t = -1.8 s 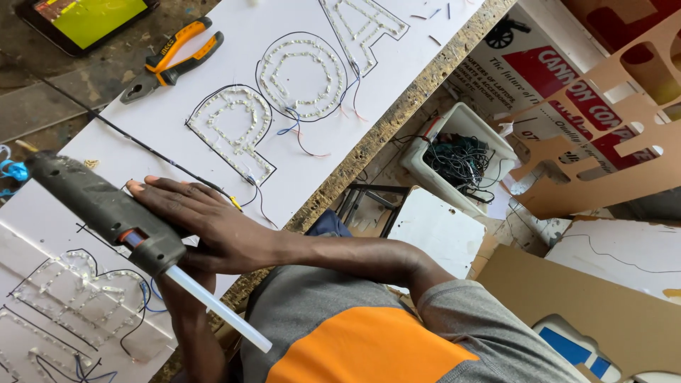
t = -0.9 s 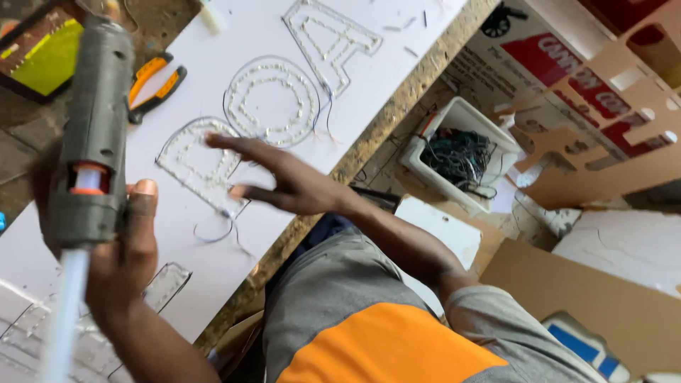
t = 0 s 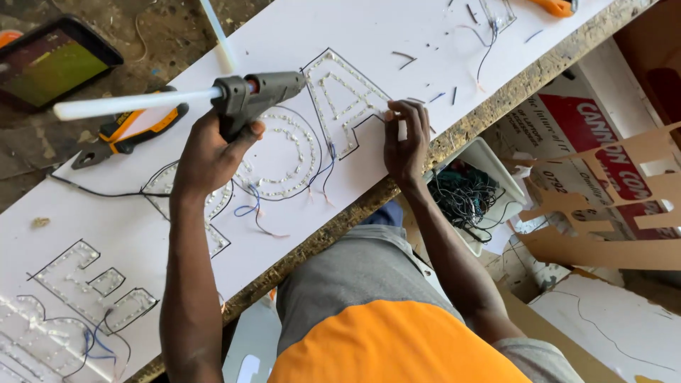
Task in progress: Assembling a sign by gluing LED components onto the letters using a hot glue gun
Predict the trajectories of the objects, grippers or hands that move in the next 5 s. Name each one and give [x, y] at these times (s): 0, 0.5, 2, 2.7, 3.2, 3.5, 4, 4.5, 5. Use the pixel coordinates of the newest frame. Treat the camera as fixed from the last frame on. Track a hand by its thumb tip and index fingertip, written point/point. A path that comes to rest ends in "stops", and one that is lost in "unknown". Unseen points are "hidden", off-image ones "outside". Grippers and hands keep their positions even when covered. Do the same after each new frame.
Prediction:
dark grey hot glue gun: [252, 98] [255, 98] [272, 86] [286, 97] [296, 82] [304, 82] [293, 97] [284, 103] [281, 100]
left hand: [259, 126]/[253, 110] [264, 123]/[255, 116] [287, 107]/[266, 101] [296, 118]/[286, 116] [305, 103]/[292, 96] [312, 101]/[295, 97] [307, 118]/[289, 110] [297, 121]/[279, 121] [296, 118]/[279, 117]

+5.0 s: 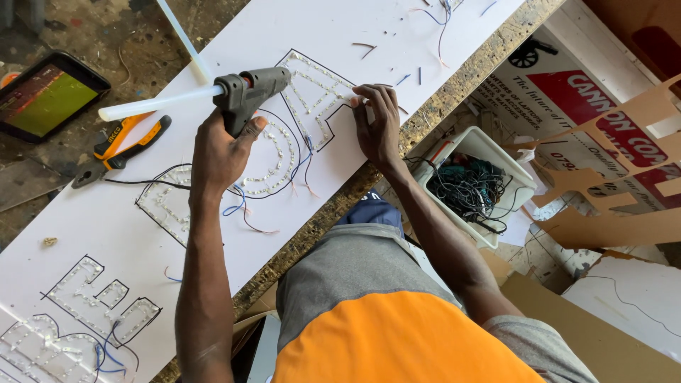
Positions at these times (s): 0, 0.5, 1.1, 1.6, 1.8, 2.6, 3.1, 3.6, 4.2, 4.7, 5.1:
dark grey hot glue gun: [247, 94] [256, 109] [265, 125] [257, 128] [261, 122] [283, 102] [290, 96] [288, 94] [298, 90] [291, 103] [296, 107]
left hand: [262, 107]/[249, 112] [266, 124]/[255, 122] [273, 142]/[262, 138] [265, 147]/[255, 137] [269, 144]/[258, 133] [288, 122]/[280, 114] [297, 116]/[287, 111] [293, 117]/[284, 110] [303, 111]/[296, 107] [296, 122]/[289, 117] [304, 126]/[294, 118]
right hand: [353, 98]/[353, 90] [353, 99]/[354, 91] [354, 99]/[354, 91] [353, 98]/[353, 90] [353, 98]/[353, 91] [354, 96]/[354, 89] [354, 96]/[354, 89] [357, 95]/[355, 90] [392, 91]/[383, 86] stops

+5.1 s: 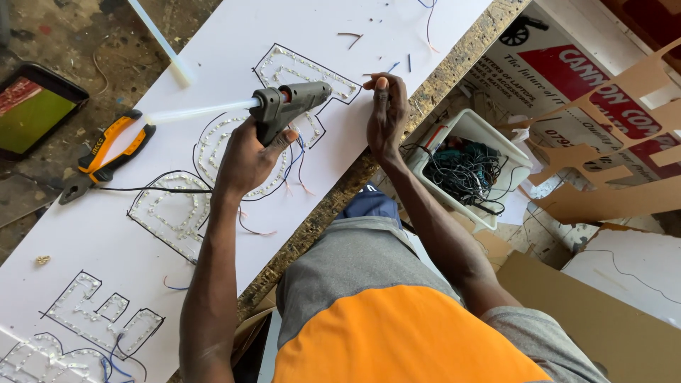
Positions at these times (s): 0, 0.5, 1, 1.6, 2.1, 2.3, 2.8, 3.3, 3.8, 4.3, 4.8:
dark grey hot glue gun: [285, 105] [285, 112] [292, 102] [265, 131] [261, 141] [259, 144] [241, 143] [261, 163] [271, 163] [230, 139] [240, 136]
left hand: [295, 125]/[284, 116] [295, 132]/[282, 122] [301, 121]/[285, 115] [271, 156]/[261, 140] [270, 169]/[264, 155] [268, 171]/[260, 154] [253, 172]/[249, 165] [268, 188]/[259, 165] [277, 189]/[264, 165] [244, 169]/[235, 164] [253, 161]/[241, 148]

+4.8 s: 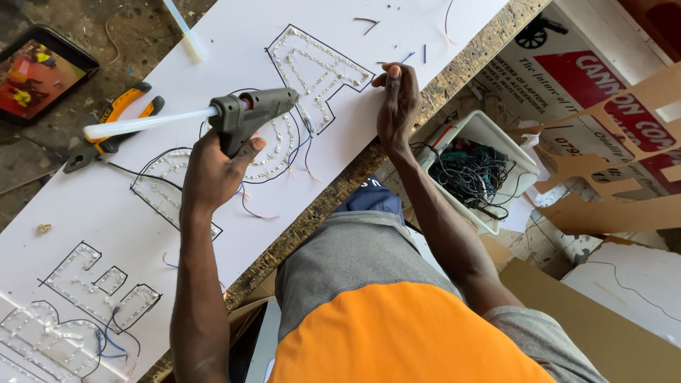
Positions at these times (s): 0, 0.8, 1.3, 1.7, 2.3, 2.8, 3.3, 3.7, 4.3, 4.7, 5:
dark grey hot glue gun: [248, 114] [251, 105] [307, 79] [316, 81] [271, 74] [193, 122] [79, 232] [126, 246] [164, 104] [109, 155] outside
left hand: [260, 140]/[248, 127] [262, 133]/[252, 113] [313, 102]/[301, 97] [320, 103]/[309, 99] [281, 105]/[268, 102] [227, 158]/[212, 147] [176, 223]/[140, 222] [210, 225]/[156, 231] [187, 210]/[177, 197] [122, 232]/[111, 229] [16, 341]/[4, 341]
right hand: [396, 69]/[382, 69] [395, 70]/[382, 70] [413, 72]/[397, 70] [412, 70]/[395, 68] [412, 70]/[395, 68] [344, 101]/[337, 97] [182, 274]/[117, 230] [181, 256]/[124, 226] [195, 123]/[150, 127] [144, 164]/[108, 174] [26, 248]/outside

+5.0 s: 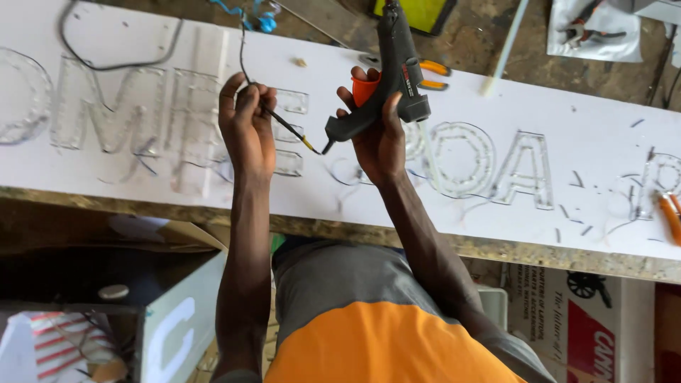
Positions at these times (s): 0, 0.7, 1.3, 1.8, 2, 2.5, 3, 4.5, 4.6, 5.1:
dark grey hot glue gun: [394, 74] outside [243, 1] outside [252, 1] outside outside [180, 88] [178, 89] [183, 90]
left hand: [258, 89]/[245, 77] [42, 110]/[46, 103] [169, 28]/[170, 28] outside outside outside outside [95, 109]/[94, 105] [102, 111]/[99, 107] [142, 122]/[147, 117]
right hand: [397, 95]/[373, 71] [172, 2]/outside [233, 17]/[237, 33] [249, 14]/[260, 27] [238, 12]/[250, 22] outside outside [176, 103]/[201, 112] [171, 104]/[201, 115] [175, 107]/[202, 119]

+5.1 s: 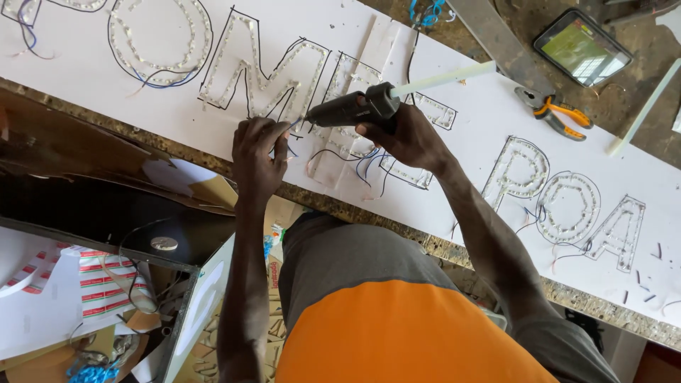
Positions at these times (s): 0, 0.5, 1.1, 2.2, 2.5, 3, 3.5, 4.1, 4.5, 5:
dark grey hot glue gun: [356, 110] [351, 112] [352, 112] [465, 111] [434, 98] [365, 47] [362, 50] [365, 62] [358, 83] [342, 86]
left hand: [284, 131]/[289, 126] [282, 134]/[290, 128] [280, 135]/[292, 127] [283, 129]/[289, 124] [255, 120]/[253, 113] [207, 104]/[206, 101] [210, 98]/[213, 96] [209, 105]/[214, 101] stops
right hand: [350, 128]/[367, 139] [354, 128]/[368, 139] [354, 130]/[375, 137] [459, 137]/[455, 123] [431, 125]/[424, 120] [363, 66]/[371, 43] [362, 69]/[374, 57] [363, 83]/[371, 70] [350, 102]/[373, 100] [333, 104]/[360, 95]

